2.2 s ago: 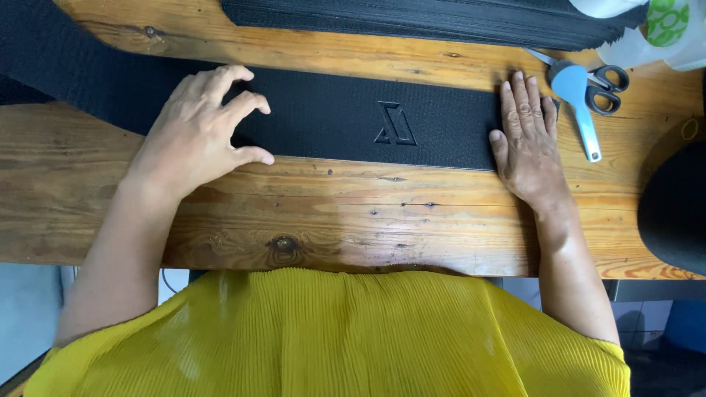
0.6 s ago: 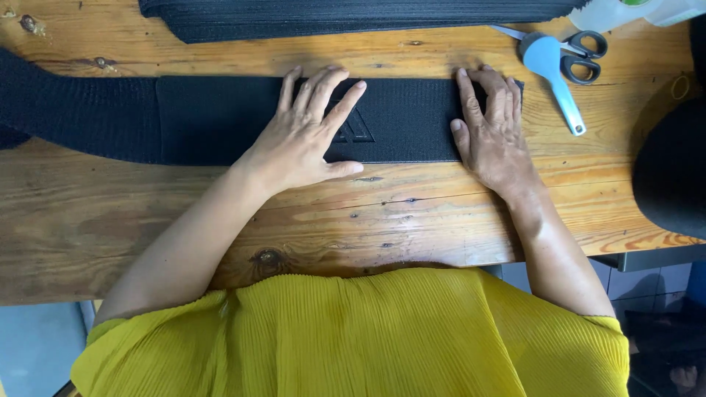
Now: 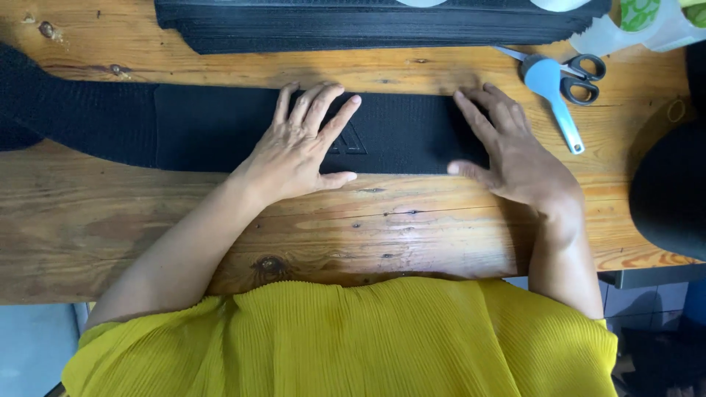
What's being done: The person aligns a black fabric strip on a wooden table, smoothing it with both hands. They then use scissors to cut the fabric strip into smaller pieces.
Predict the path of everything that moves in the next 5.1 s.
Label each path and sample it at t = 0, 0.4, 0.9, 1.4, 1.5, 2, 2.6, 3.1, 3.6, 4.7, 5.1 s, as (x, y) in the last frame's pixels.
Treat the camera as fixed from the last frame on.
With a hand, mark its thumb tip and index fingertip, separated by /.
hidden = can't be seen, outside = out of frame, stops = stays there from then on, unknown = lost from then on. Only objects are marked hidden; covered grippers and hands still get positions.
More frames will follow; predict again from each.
right hand: (451, 164)/(455, 91) (442, 175)/(429, 110) (428, 178)/(412, 111) (415, 171)/(409, 106) (413, 167)/(409, 105) (387, 178)/(385, 117) (415, 152)/(417, 99) (511, 109)/(519, 96) (507, 103)/(516, 101) (523, 103)/(527, 97) (511, 131)/(515, 108)

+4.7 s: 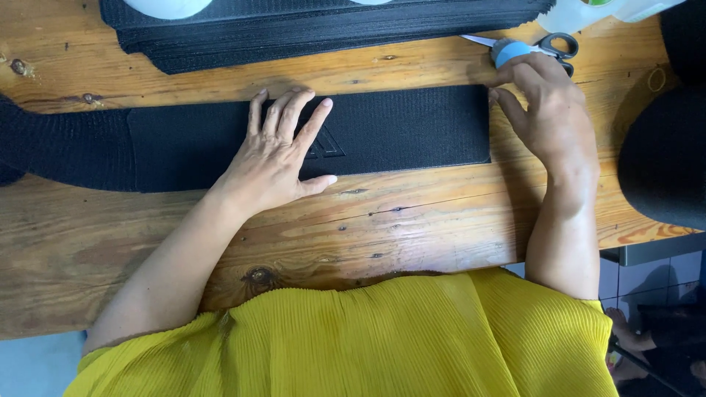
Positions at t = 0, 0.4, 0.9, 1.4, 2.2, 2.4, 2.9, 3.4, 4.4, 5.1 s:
black fabric strip with logo: (324, 137) (324, 136) (325, 136) (324, 135) (304, 131) (307, 131) (297, 136) (288, 139) stops
left hand: (335, 178)/(327, 101) (335, 177)/(328, 101) (335, 177)/(329, 100) (330, 179)/(328, 101) (310, 178)/(310, 98) (310, 178)/(310, 99) (307, 181)/(303, 103) (305, 181)/(302, 104) (306, 183)/(298, 109) (307, 184)/(299, 110)
right hand: (494, 90)/(497, 84) (487, 119)/(487, 96) (510, 86)/(503, 79) (497, 92)/(482, 82) (498, 97)/(487, 91) (482, 101)/(479, 87) (406, 142)/(405, 90) (436, 100)/(428, 63) (320, 165)/(301, 116) (321, 163)/(303, 115)

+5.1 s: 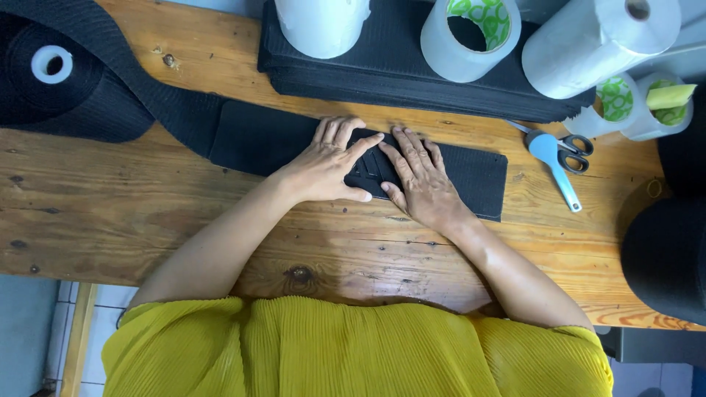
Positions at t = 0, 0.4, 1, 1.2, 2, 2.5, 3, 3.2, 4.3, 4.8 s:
right hand: (383, 186)/(381, 144) (383, 186)/(383, 144) (407, 174)/(404, 141) (484, 144)/(480, 134) (504, 161)/(507, 150) (504, 169)/(508, 155) (505, 165)/(501, 155) (501, 168)/(500, 157) (455, 165)/(464, 128) (411, 186)/(414, 139)

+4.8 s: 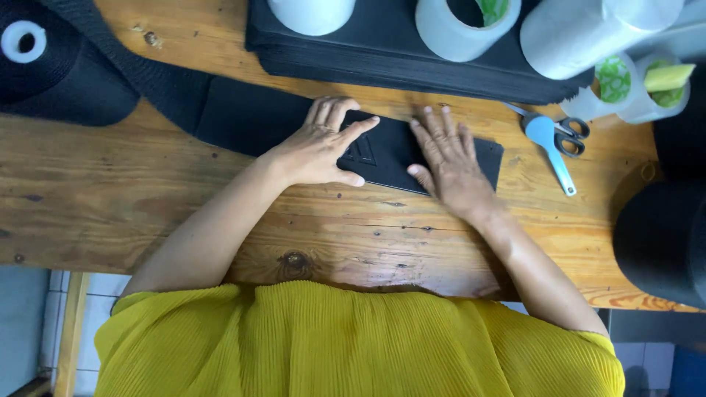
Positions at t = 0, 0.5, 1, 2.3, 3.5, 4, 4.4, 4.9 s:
black fabric strip with logo: (355, 148) (350, 148) (355, 146) (371, 152) (419, 162) stops
long black fabric strip on a roll: (138, 75) (138, 75) (138, 75) (143, 75) (130, 99) (135, 100) stops
left hand: (359, 187)/(373, 125) (360, 186)/(366, 114) (358, 187)/(366, 118) (228, 105)/(228, 80) (294, 189)/(298, 112) (289, 190)/(293, 113) (289, 190)/(293, 117) (292, 188)/(289, 120)
right hand: (407, 171)/(411, 122) (359, 172)/(371, 120) (358, 176)/(371, 119) (385, 182)/(392, 134) (435, 190)/(435, 139) stops

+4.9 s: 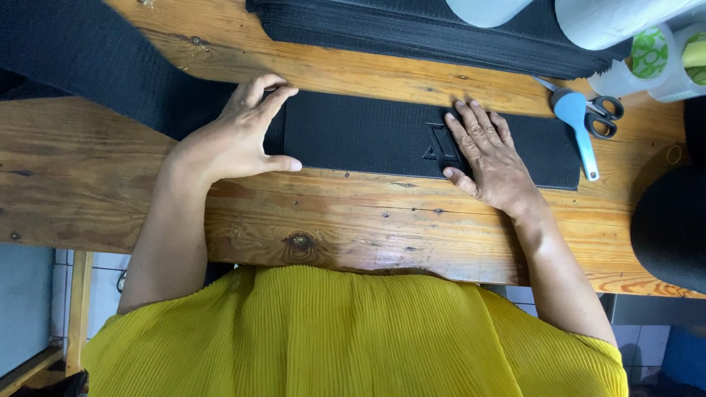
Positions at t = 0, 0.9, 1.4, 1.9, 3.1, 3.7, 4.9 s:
black fabric strip with logo: (432, 141) (422, 141) (420, 141) (424, 142) (424, 142) (425, 142) (416, 142)
long black fabric strip on a roll: (127, 66) (167, 84) (200, 84) (205, 85) (199, 83) (199, 83) (159, 86)
left hand: (297, 167)/(292, 92) (309, 146)/(318, 89) (358, 169)/(359, 94) (381, 171)/(397, 101) (378, 170)/(398, 101) (374, 172)/(406, 107) (387, 176)/(398, 109)
right hand: (445, 171)/(447, 116) (433, 172)/(440, 116) (426, 171)/(437, 118) (436, 185)/(440, 125) (465, 191)/(460, 132) (467, 191)/(461, 134) (515, 121)/(518, 91)

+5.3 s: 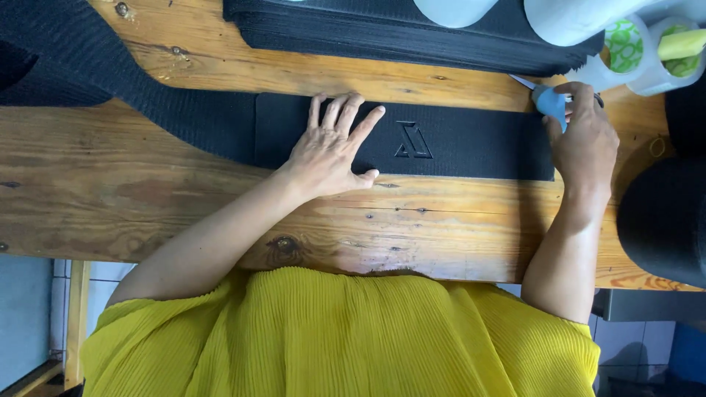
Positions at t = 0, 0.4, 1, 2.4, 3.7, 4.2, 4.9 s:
black fabric strip with logo: (406, 139) (408, 139) (458, 155) (459, 151) stops
long black fabric strip on a roll: (138, 90) (138, 101) (182, 101) (146, 66) (127, 103) (130, 104) (119, 105)
light blue brush: (554, 108) (562, 94) (460, 92) (472, 88) stops
left hand: (375, 174)/(380, 107) (380, 176)/(381, 109) (423, 190)/(433, 128) (379, 179)/(393, 126) (333, 179)/(351, 130) (337, 178)/(356, 134) (337, 178)/(355, 134)
right hand: (550, 121)/(559, 95) (559, 110)/(565, 81) (463, 103)/(467, 84) (436, 178)/(444, 158) (434, 174)/(444, 153) (484, 130)/(493, 109) (442, 17)/outside

